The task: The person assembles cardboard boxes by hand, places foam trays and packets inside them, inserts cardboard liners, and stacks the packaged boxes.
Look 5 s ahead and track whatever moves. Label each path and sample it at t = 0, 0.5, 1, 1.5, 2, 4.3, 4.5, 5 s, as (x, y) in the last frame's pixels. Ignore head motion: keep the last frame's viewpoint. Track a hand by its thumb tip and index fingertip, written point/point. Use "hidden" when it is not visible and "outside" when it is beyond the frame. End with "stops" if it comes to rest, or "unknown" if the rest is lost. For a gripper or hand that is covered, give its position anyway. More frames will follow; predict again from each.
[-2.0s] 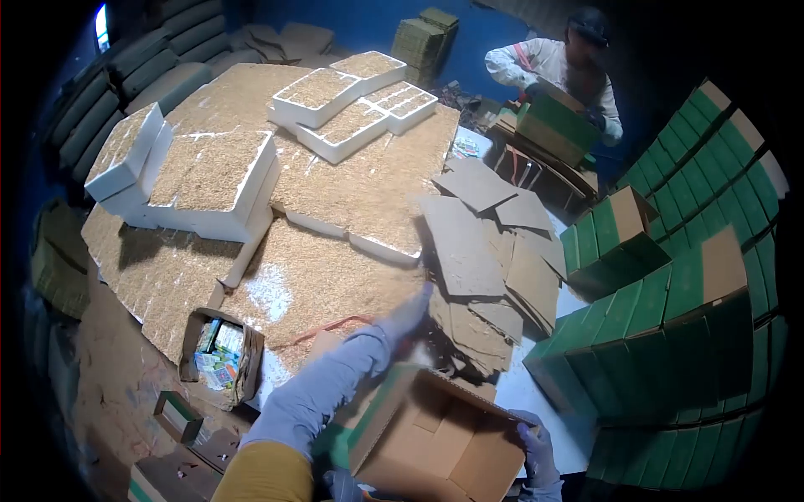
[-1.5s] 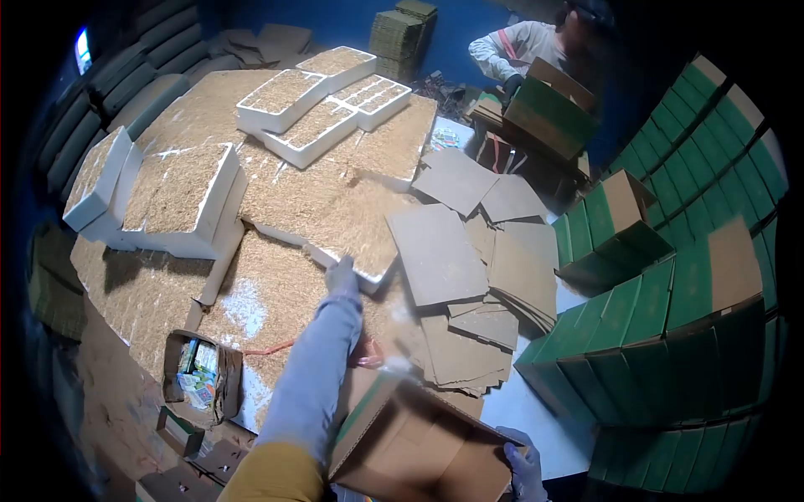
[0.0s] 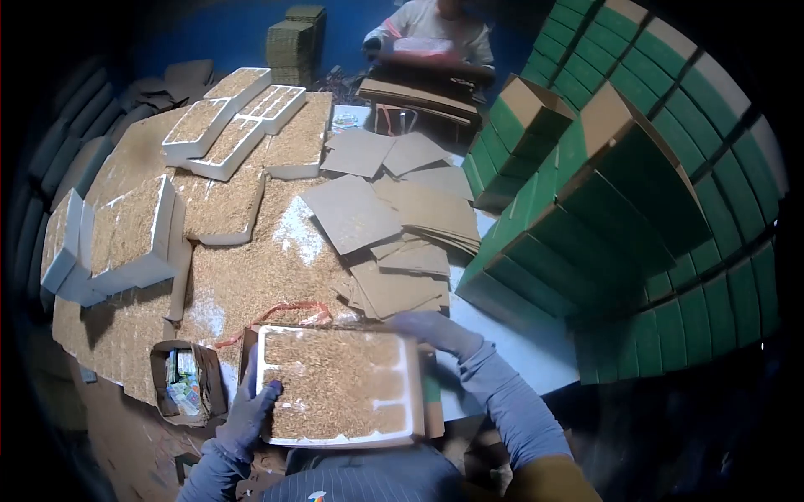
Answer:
green and brown cardboard box: (237, 375) (237, 375) (237, 375) (237, 375) (237, 375) (237, 375) (340, 385) (209, 373)
cardboard liner sheet: (349, 213) (337, 221) (399, 261) (407, 281) (314, 379) hidden hidden hidden
small colorful packet: hidden hidden hidden (173, 379) (189, 397) hidden hidden hidden
left hand: (278, 385)/(260, 351) (227, 386)/(206, 365) (184, 374)/(170, 367) (173, 386)/(173, 378) (226, 393)/(210, 383) (374, 298)/(365, 265) (292, 393)/(273, 363) (232, 369)/(209, 333)
right hand: (396, 315)/(389, 322) (351, 261)/(346, 243) (453, 310)/(455, 289) (470, 349)/(469, 326) (393, 436)/(368, 433) (518, 354)/(506, 354) (428, 362)/(416, 362) (389, 366)/(393, 346)

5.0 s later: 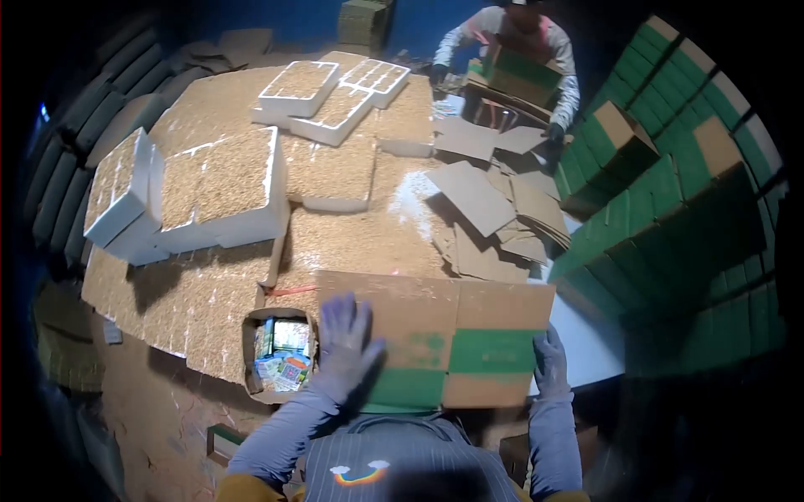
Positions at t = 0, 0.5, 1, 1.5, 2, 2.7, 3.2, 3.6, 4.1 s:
green and brown cardboard box: (433, 343) (444, 352) (459, 343) (467, 347) (449, 333) (435, 348) (443, 332) (435, 343) (435, 343)
white foam tray filled with husks: (239, 178) (239, 178) (239, 178) (239, 178) (239, 178) (237, 162) (419, 201) (438, 339) (442, 345)
left hand: (378, 341)/(360, 302) (386, 324)/(366, 313) (439, 312)/(460, 283) (417, 399)/(442, 363) (276, 252)/(272, 244) (232, 167)/(216, 212) (344, 205)/(352, 200) (394, 336)/(365, 298) (397, 337)/(384, 306)
right hand: (537, 335)/(534, 319) (519, 364)/(521, 351) (487, 375)/(467, 359) (518, 319)/(515, 294) (525, 289)/(509, 301) (519, 320)/(509, 312) (508, 264)/(496, 263) (497, 290)/(484, 284) (487, 236)/(486, 208)

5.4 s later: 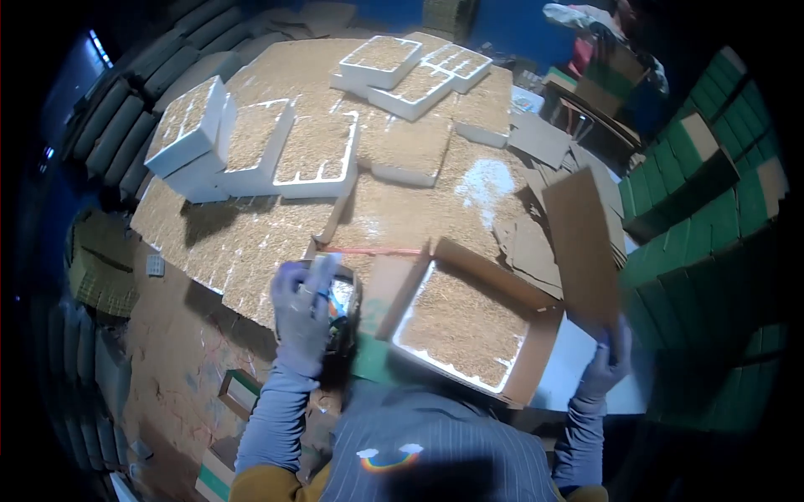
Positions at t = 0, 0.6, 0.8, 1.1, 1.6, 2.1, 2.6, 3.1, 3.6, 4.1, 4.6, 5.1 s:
green and brown cardboard box: (471, 324) (471, 324) (471, 324) (471, 327) (643, 383) hidden hidden hidden hidden hidden hidden hidden
green and brown cardboard box: (379, 320) (379, 320) (379, 320) (379, 320) (379, 320) (379, 320) (379, 320) (379, 320) (483, 340) (454, 364) (480, 359) (493, 347)
cardboard liner sheet: (583, 248) (477, 331) (473, 331) (479, 337) (631, 392) hidden hidden hidden hidden hidden hidden hidden
left hand: (340, 298)/(344, 277) (447, 335)/(460, 322) (407, 283)/(418, 260) (432, 310)/(421, 287) (636, 280)/(628, 245) (769, 223)/(766, 227) unknown
right hand: (600, 333)/(610, 315) (512, 380)/(504, 372) (555, 355)/(553, 339) (505, 338)/(506, 334) (627, 439)/(624, 423) unknown

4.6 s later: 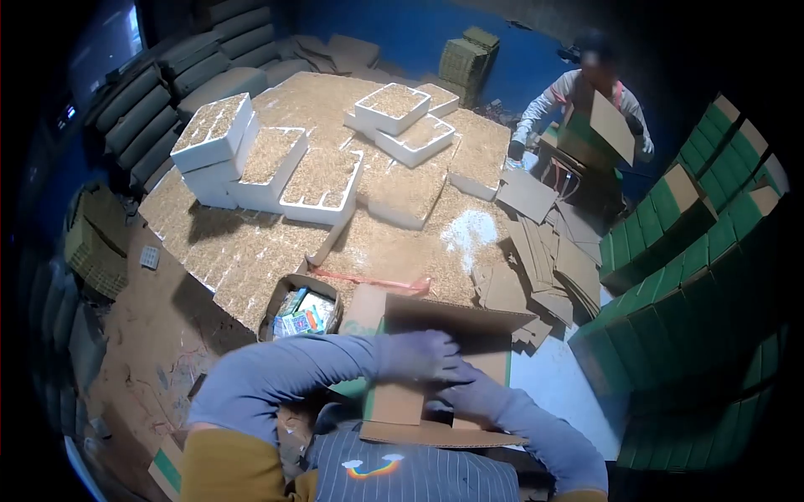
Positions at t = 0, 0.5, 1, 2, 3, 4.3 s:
green and brown cardboard box: (440, 376) (455, 365) (451, 351) (453, 352) (442, 362) (442, 362)
white foam tray filled with husks: (323, 182) (323, 182) (323, 182) (322, 211) (452, 353) hidden
cardboard liner sheet: hidden hidden hidden hidden (535, 252) (447, 357)
left hand: (448, 362)/(480, 359) (427, 386)/(449, 348) (375, 279)/(369, 283) (283, 215)/(285, 214) (412, 343)/(403, 303) (416, 351)/(417, 336)
right hand: (446, 402)/(437, 385) (502, 369)/(515, 343) (522, 335)/(517, 333) (526, 346)/(523, 341) (521, 282)/(527, 277) (461, 416)/(457, 413)

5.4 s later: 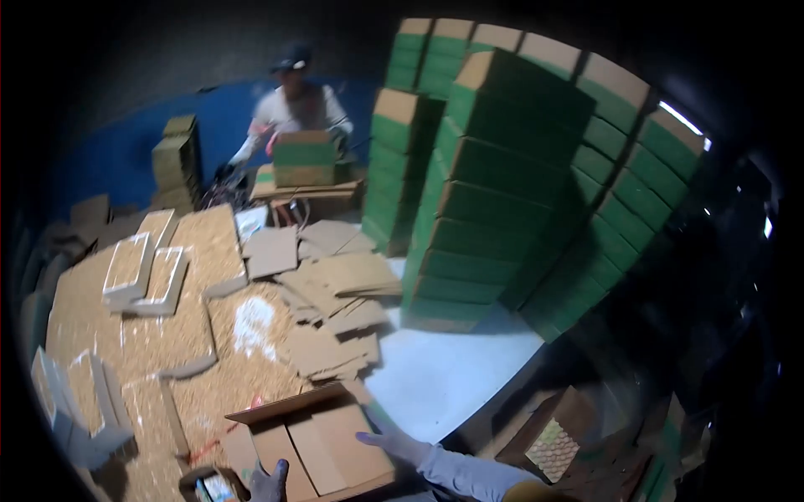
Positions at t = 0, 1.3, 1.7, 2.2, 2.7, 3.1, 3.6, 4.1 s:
green and brown cardboard box: (320, 442) (500, 33) stops
green and brown cardboard box: (241, 449) (241, 449) (241, 449) (315, 441) (323, 455) (333, 470) (315, 450) (320, 437)
left hand: (288, 461)/(262, 441) (475, 134)/(464, 100) (344, 457)/(318, 429) (244, 445)/(218, 426) (263, 479)/(263, 476) (290, 489)/(291, 484) (319, 461)/(330, 437) (299, 469)/(282, 437)
right hand: (362, 434)/(369, 402) (588, 135)/(575, 129) (458, 379)/(453, 369) (392, 393)/(387, 383) (376, 446)/(362, 436) (356, 426)/(345, 408) (345, 466)/(348, 460) (349, 406)/(345, 369)

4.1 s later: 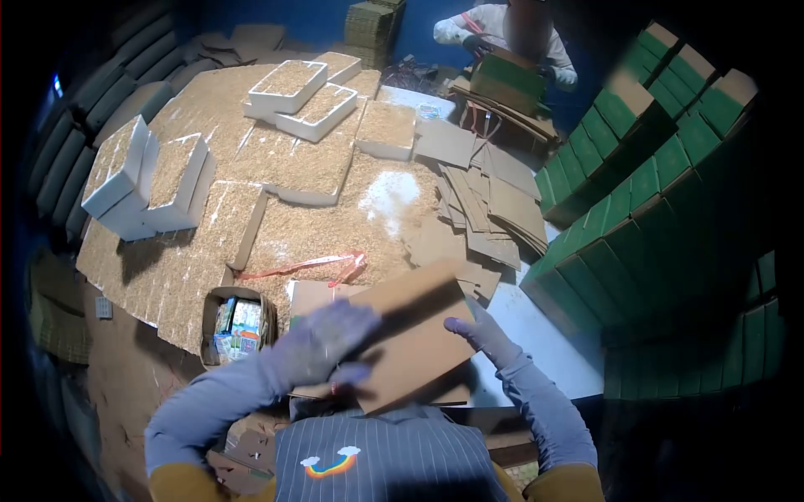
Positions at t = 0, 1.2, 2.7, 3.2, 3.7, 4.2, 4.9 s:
green and brown cardboard box: (402, 336) (404, 317) (393, 323) stops
white foam tray filled with husks: (308, 169) (314, 183) (394, 326) (387, 328) (387, 328) (387, 328) hidden
cardboard liner sheet: hidden hidden hidden (487, 217) (477, 226) (495, 216) (395, 305)
cardboard liner sheet: hidden hidden (527, 198) (525, 202) (522, 205) (520, 209) (534, 276)
small colorful packet: hidden hidden hidden hidden (224, 313) (282, 290) (294, 295)
left hand: (362, 356)/(374, 314) (296, 196)/(292, 202) (353, 308)/(340, 272) (267, 304)/(260, 292) (225, 328)/(223, 320) (292, 289)/(294, 276) (324, 293)/(332, 273)
right hand: (447, 325)/(465, 288) (477, 303)/(476, 293) (471, 262)/(460, 274) (502, 257)/(501, 247) (509, 259)/(509, 251) (546, 251)/(551, 239) (450, 371)/(438, 358)

